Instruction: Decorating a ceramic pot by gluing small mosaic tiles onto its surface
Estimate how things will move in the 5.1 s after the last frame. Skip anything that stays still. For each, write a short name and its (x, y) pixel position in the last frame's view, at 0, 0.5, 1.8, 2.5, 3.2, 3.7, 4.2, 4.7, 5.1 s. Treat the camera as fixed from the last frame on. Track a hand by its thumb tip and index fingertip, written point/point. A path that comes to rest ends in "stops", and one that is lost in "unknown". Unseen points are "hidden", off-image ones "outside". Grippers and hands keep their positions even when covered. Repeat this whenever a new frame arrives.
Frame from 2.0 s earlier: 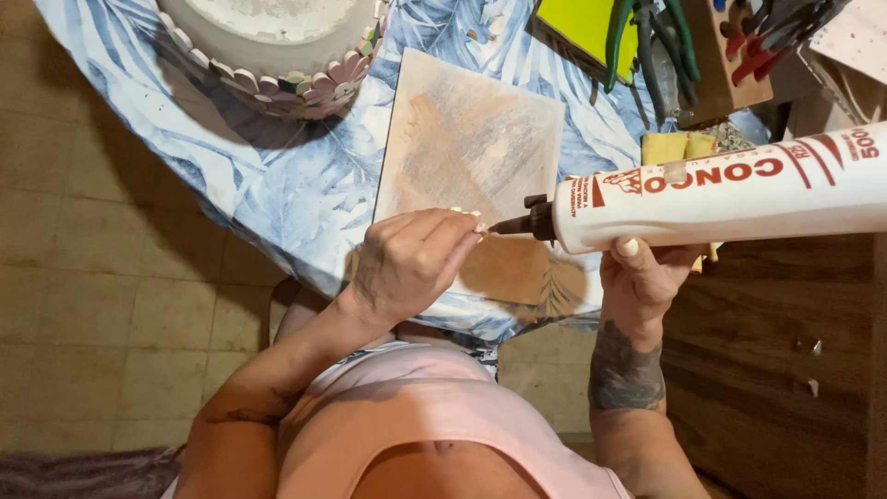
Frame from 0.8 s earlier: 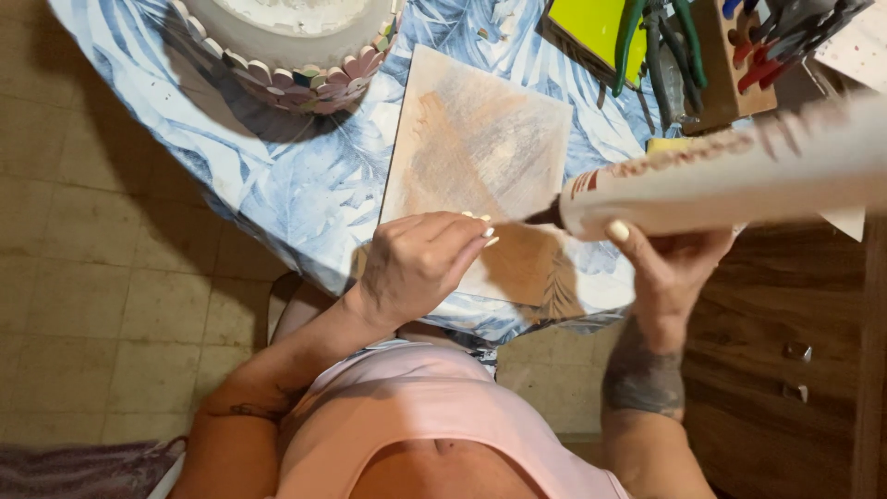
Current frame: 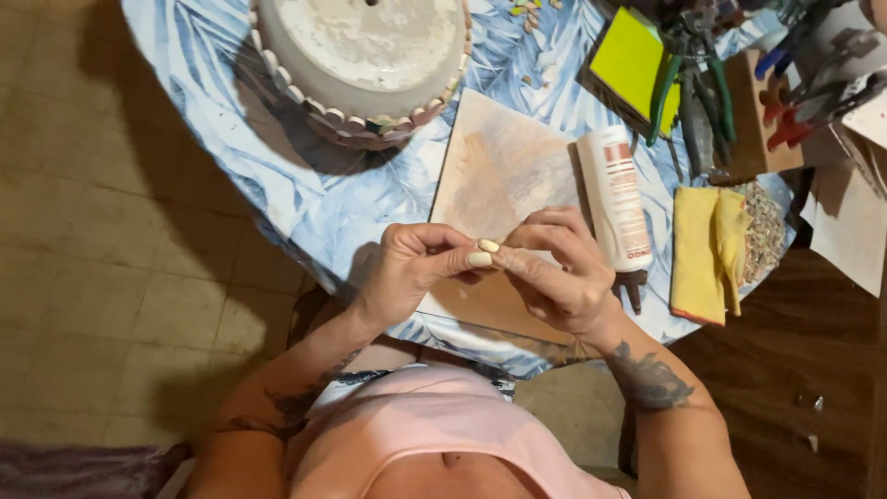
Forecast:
small green mosaic tile: (492, 256) (444, 209) (401, 122) stops
left hand: (484, 251)/(486, 250) (439, 229)/(442, 217) (410, 249)/(415, 245) (405, 250)/(415, 254) (405, 245)/(420, 258) (405, 246)/(424, 262) (396, 245)/(421, 259) stops
right hand: (498, 250)/(493, 259) (442, 197)/(438, 200) (397, 123)/(402, 114) (401, 164)/(393, 132) (402, 164)/(400, 131) (401, 186)/(398, 130) (392, 183)/(396, 132) (391, 183)/(395, 131) (391, 176)/(395, 124)

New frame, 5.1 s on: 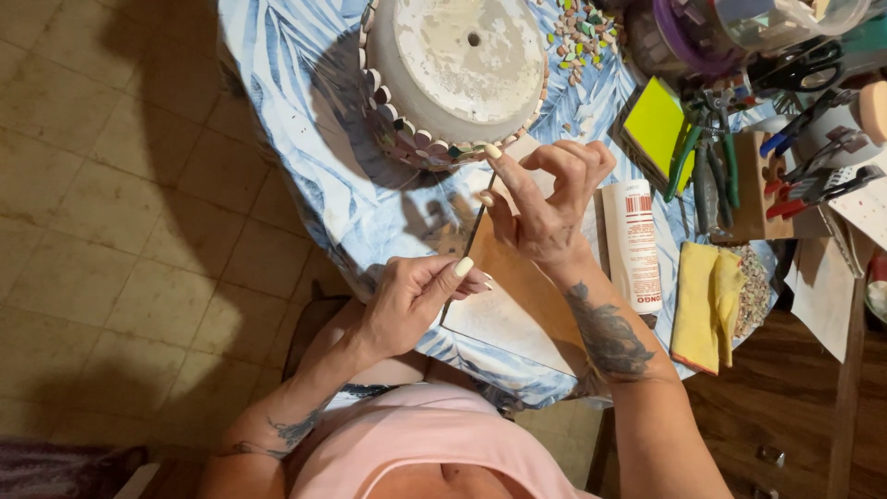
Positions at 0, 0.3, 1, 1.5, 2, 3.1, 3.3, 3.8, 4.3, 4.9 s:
left hand: (468, 265)/(484, 281) (467, 265)/(482, 281) (483, 277)/(498, 285) (430, 200)/(457, 187) (468, 226)/(504, 170) (486, 241)/(516, 169) (484, 232)/(510, 174) (483, 228)/(502, 152) (496, 238)/(519, 169) (550, 252)/(565, 226)
right hand: (485, 198)/(493, 152) (486, 197)/(485, 159) (512, 219)/(513, 185) (620, 320)/(620, 293) (620, 335)/(614, 303) (629, 325)/(614, 299) (627, 323)/(612, 298) (627, 325)/(612, 299) (636, 320)/(618, 296) (682, 142)/(676, 135)

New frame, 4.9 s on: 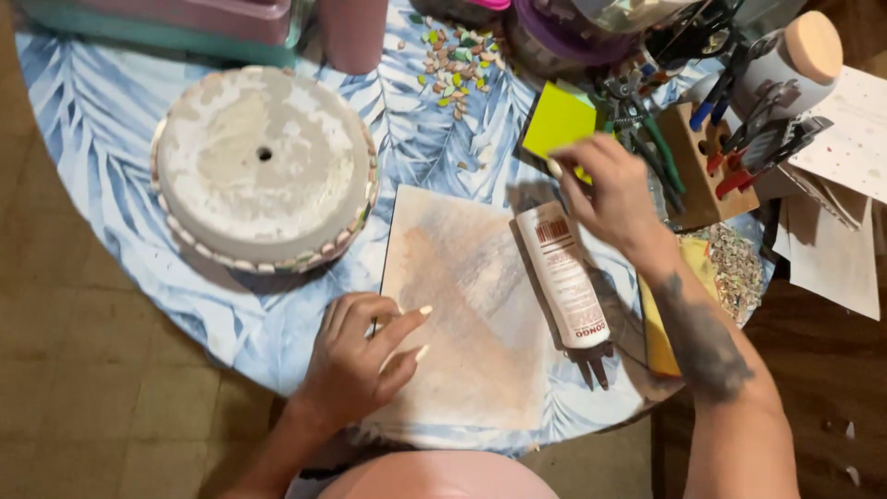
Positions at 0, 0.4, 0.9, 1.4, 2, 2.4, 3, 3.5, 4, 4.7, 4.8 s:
small mint-green mosaic tile: hidden hidden hidden hidden (451, 210) (422, 339) (429, 374) (434, 401) (437, 414) (408, 384) (400, 383)
left hand: (416, 341)/(423, 312) (408, 322)/(413, 293) (411, 311)/(414, 286) (406, 309)/(410, 286) (388, 327)/(395, 296) (413, 359)/(417, 331) (427, 396)/(429, 377) (430, 424)/(438, 403) (436, 427)/(444, 407) (406, 392)/(412, 372) (398, 388)/(403, 371)
right hand: (559, 166)/(553, 159) (511, 74)/(500, 68) (472, 91)/(469, 84) (462, 79)/(468, 86) (459, 211)/(457, 213) (428, 335)/(424, 328) (440, 360)/(436, 353) (449, 374)/(438, 400) (443, 399)/(443, 421) (473, 351)/(451, 346) (474, 354)/(463, 348)

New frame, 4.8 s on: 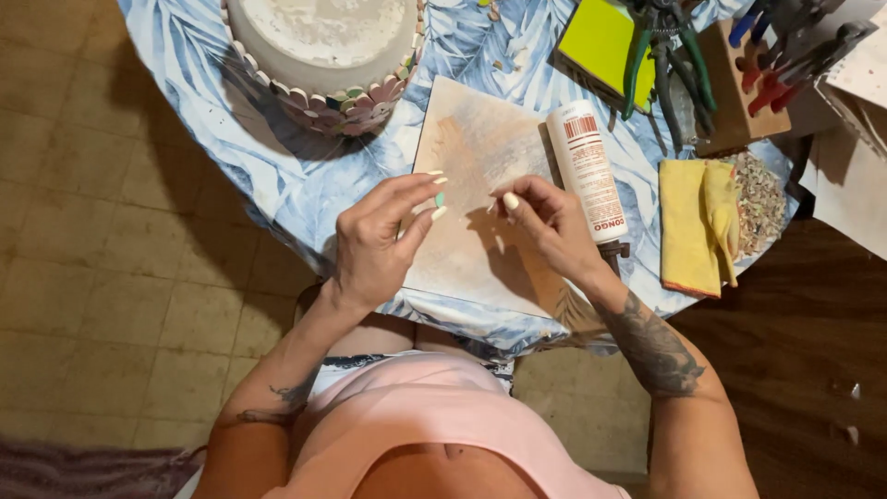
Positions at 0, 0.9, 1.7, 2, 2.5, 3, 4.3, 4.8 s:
small mint-green mosaic tile: (439, 200) (454, 227) hidden hidden hidden hidden hidden hidden
left hand: (436, 208)/(444, 186) (450, 229)/(459, 212) (461, 322)/(467, 276) (461, 330)/(465, 278) (457, 335)/(464, 279) (460, 325)/(468, 270) (458, 301)/(458, 262) (456, 317)/(455, 266)
right hand: (505, 197)/(494, 195) (464, 219)/(453, 244) (475, 235)/(488, 238) (439, 182)/(454, 186) (436, 192)/(448, 193) (553, 269)/(558, 266) (512, 262)/(519, 263) (447, 215)/(457, 213)

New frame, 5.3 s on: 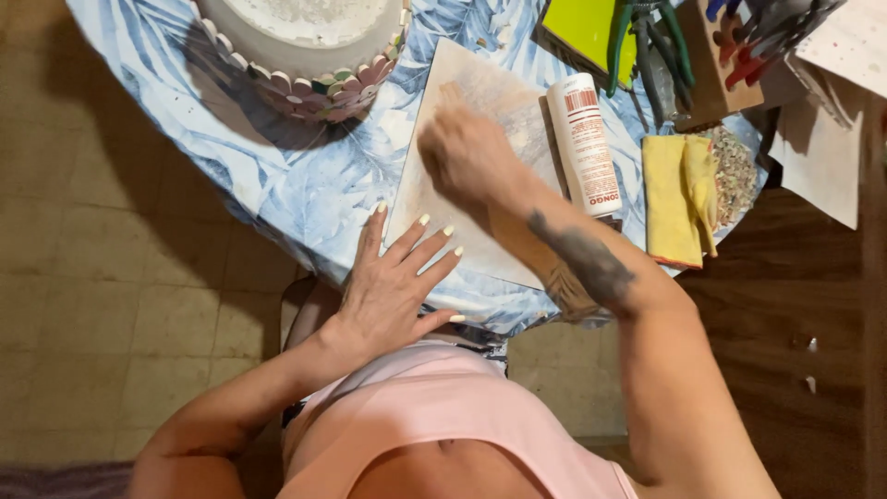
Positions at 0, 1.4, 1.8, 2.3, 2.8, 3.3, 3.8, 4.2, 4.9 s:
left hand: (458, 314)/(456, 256) (484, 274)/(479, 242) (466, 301)/(463, 255) (469, 306)/(464, 252) (471, 303)/(467, 255) (498, 248)/(511, 219) (498, 237)/(500, 231) (498, 266)/(491, 234) (468, 298)/(473, 251)
right hand: (424, 151)/(434, 154) (517, 250)/(521, 247) (421, 144)/(435, 143) (477, 227)/(483, 224) (566, 269)/(566, 273) (519, 237)/(518, 252) (520, 219)/(512, 247) (516, 240)/(519, 249) (509, 253)/(519, 253)

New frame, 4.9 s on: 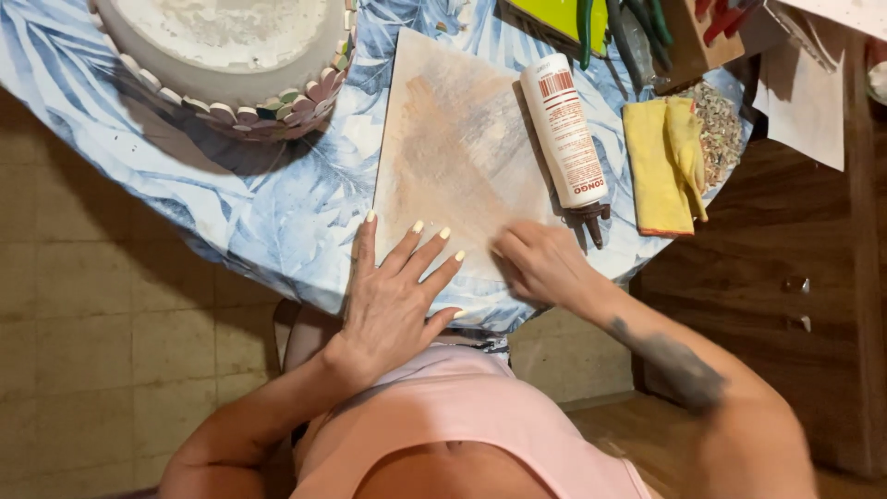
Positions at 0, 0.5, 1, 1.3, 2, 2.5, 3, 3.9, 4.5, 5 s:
left hand: (459, 310)/(458, 261) (464, 317)/(459, 264) (498, 254)/(514, 215) (484, 241)/(511, 209) (485, 247)/(497, 220) (468, 293)/(470, 256) (467, 305)/(467, 255) (465, 314)/(462, 259) (488, 270)/(500, 232) (491, 260)/(505, 236)
right hand: (496, 256)/(506, 254) (421, 173)/(433, 173) (518, 232)/(507, 248) (507, 222)/(489, 234) (501, 226)/(499, 247) (414, 144)/(426, 146) (488, 242)/(500, 240) (391, 124)/(401, 119) (516, 250)/(511, 263) (512, 246)/(506, 265)

